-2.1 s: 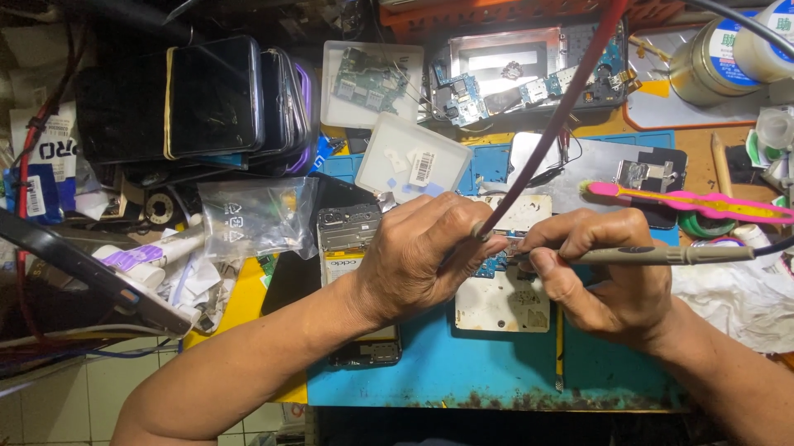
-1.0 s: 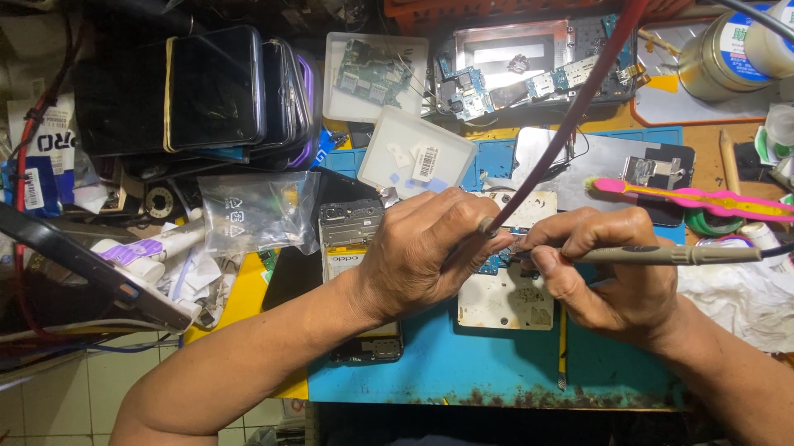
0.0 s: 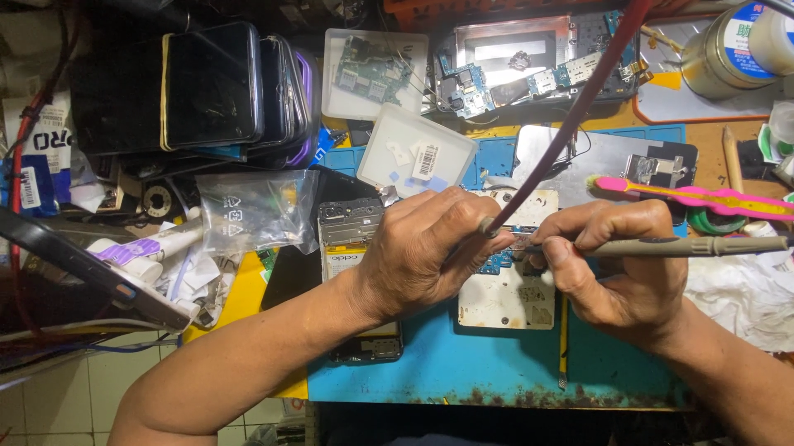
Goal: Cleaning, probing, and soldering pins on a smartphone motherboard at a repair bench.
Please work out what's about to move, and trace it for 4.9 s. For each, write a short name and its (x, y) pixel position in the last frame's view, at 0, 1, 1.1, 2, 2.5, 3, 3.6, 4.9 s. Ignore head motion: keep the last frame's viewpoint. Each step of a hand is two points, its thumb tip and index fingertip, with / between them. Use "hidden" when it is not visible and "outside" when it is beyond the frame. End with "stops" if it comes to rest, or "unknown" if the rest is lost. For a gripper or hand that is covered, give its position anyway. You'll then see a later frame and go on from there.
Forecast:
grey multimeter probe with black lead: (658, 247) (657, 244) (657, 244) (655, 250) (647, 254) (654, 250) (651, 255) (634, 259)
right hand: (555, 244)/(595, 238) (554, 242)/(595, 236) (555, 241)/(596, 238) (553, 247)/(592, 239) (544, 253)/(580, 238) (550, 244)/(590, 235) (548, 253)/(587, 239) (528, 262)/(561, 245)

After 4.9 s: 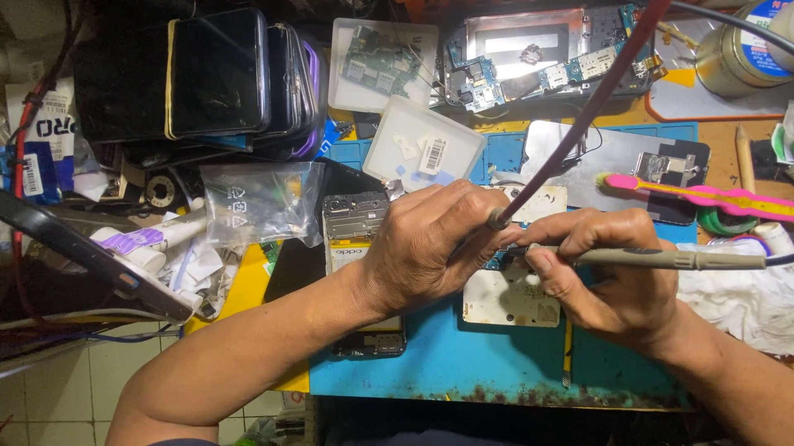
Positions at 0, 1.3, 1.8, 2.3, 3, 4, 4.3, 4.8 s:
grey multimeter probe with red lead: (496, 221) (486, 180) (480, 170) stops
left hand: (512, 232)/(499, 215) (506, 220)/(489, 192) (505, 216)/(495, 198) (504, 214)/(490, 201) (507, 213)/(498, 197) stops
right hand: (536, 259)/(570, 242) (526, 258)/(568, 244) (531, 259)/(568, 246) (549, 245)/(589, 234) (537, 252)/(573, 244) (549, 248)/(579, 241) (547, 247)/(577, 238) (553, 244)/(583, 235)

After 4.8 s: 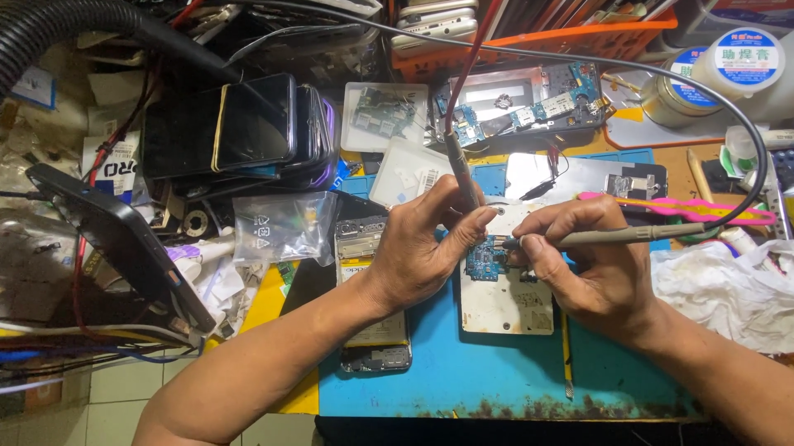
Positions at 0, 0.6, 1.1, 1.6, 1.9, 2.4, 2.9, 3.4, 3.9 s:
grey multimeter probe with red lead: (464, 177) (464, 176) (466, 176) (470, 178) (472, 177) (473, 177) (471, 176) (471, 179) (477, 211)
grey multimeter probe with black lead: (610, 237) (611, 237) (615, 238) (619, 242) (619, 239) (618, 239) (624, 236) stops
left hand: (490, 218)/(482, 205) (490, 217)/(482, 207) (490, 216)/(482, 206) (489, 217)/(483, 205) (491, 220)/(475, 206) (491, 223)/(474, 204) (491, 219)/(472, 210) (491, 222)/(477, 210) (497, 241)/(481, 232)

